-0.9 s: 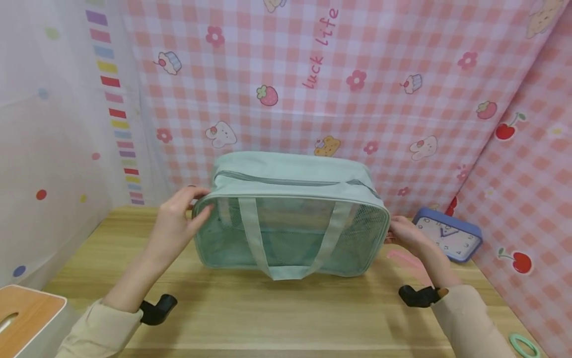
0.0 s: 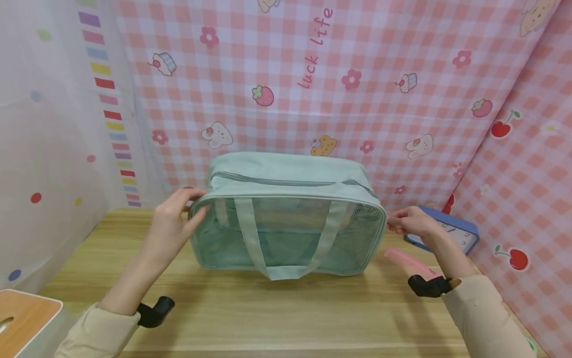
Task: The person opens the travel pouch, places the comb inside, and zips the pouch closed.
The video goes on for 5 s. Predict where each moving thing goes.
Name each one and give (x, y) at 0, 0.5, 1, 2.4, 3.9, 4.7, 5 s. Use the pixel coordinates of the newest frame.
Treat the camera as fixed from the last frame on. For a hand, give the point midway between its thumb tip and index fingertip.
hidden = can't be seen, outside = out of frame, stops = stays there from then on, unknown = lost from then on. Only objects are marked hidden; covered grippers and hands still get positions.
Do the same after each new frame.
right hand: (379, 220) (380, 213) (383, 203) (367, 176) (301, 166) (255, 166) (241, 167)

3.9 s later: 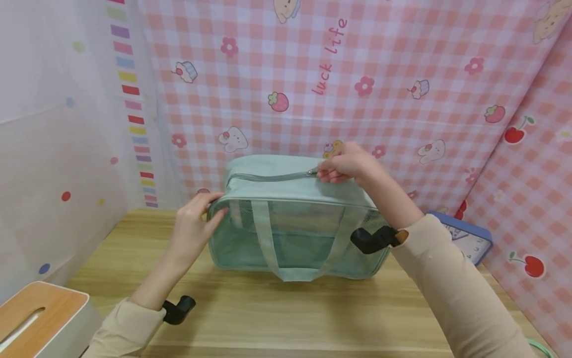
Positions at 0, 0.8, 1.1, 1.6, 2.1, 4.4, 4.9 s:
left hand: (227, 203) (227, 203) (227, 204) (227, 203) (226, 203) (286, 182) unknown
right hand: (315, 169) (270, 169) (257, 170) (238, 167) (272, 169) unknown

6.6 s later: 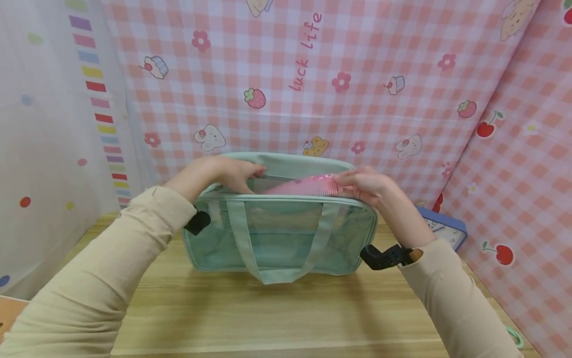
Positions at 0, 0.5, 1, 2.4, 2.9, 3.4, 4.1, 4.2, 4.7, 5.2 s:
pink comb: (309, 187) (290, 241) stops
left hand: (264, 181) (263, 180) (243, 179) (207, 203) stops
right hand: (330, 180) (346, 177) (340, 173) (215, 181) (217, 182) (214, 179) (237, 165) (239, 163) (251, 160) (283, 161)

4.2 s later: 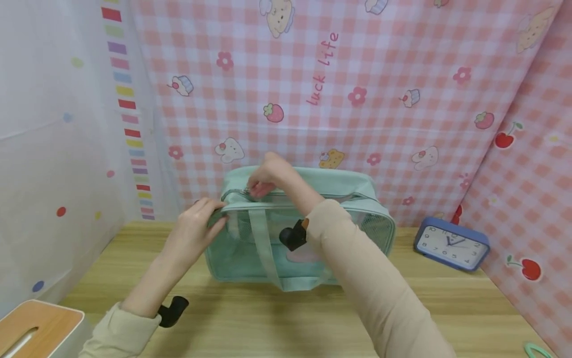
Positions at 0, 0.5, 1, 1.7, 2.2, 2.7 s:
right hand: (258, 175) (269, 172) (301, 173) (348, 179) (381, 187) (394, 211)

